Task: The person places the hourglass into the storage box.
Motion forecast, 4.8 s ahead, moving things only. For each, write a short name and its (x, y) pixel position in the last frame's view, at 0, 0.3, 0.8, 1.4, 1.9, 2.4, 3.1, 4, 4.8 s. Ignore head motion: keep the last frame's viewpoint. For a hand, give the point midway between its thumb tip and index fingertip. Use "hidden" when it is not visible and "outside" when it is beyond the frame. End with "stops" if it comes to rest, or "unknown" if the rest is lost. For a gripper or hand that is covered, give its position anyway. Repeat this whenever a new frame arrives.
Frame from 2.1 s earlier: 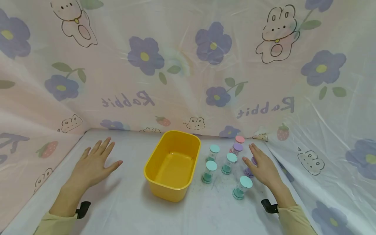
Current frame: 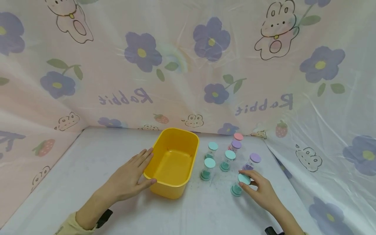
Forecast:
teal hourglass: (240, 185) (240, 185) (238, 180) (229, 164) (216, 148) (200, 140) (183, 142) (171, 147) (170, 149)
right hand: (241, 179) (241, 179) (240, 175) (232, 159) (219, 144) (202, 134) (181, 138) (169, 143) (169, 143)

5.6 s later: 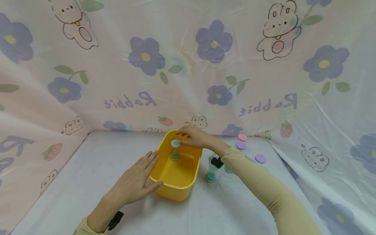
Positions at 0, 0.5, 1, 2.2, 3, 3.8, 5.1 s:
teal hourglass: (211, 172) (211, 172) (211, 172) (213, 171) (214, 168) (215, 158) (198, 143)
right hand: (178, 139) (197, 139) (213, 150) (214, 166) (217, 163) (219, 152) (200, 137)

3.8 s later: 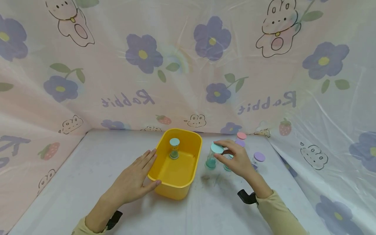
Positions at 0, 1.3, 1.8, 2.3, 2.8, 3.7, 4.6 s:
teal hourglass: (214, 157) (196, 142) (185, 146) (177, 153) (172, 156) stops
right hand: (217, 151) (199, 136) (186, 142) (177, 150) (172, 153) (168, 154) (170, 151)

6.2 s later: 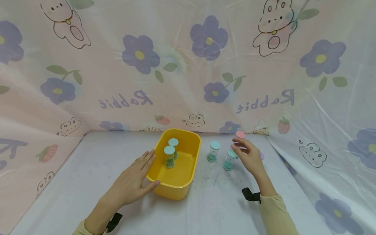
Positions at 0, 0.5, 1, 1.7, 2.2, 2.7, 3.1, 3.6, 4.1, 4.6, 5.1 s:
teal hourglass: (230, 160) (230, 160) (231, 160) (229, 159) (227, 154) (219, 152) (211, 150) (197, 148) (185, 152) (178, 157) (170, 161)
right hand: (236, 144) (233, 152) (233, 153) (233, 153) (230, 147) (222, 144) (214, 141) (199, 139) (185, 146) (176, 153) (168, 158)

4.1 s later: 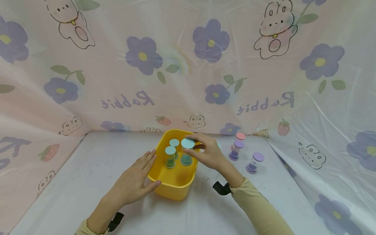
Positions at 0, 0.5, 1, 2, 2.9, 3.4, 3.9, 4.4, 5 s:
teal hourglass: (187, 152) (180, 157) (172, 161) (165, 167) stops
right hand: (186, 146) (177, 154) (170, 158) (163, 165) (164, 165) (165, 163) (173, 155) (191, 145) (218, 139)

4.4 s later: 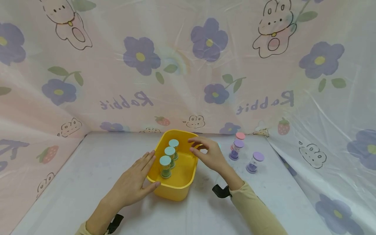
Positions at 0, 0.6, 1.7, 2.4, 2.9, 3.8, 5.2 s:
teal hourglass: (214, 151) (214, 151) (214, 152) (214, 153) (215, 154) (214, 149) (193, 147)
right hand: (191, 146) (217, 139) (216, 146) (216, 147) (217, 147) (216, 141) (194, 139)

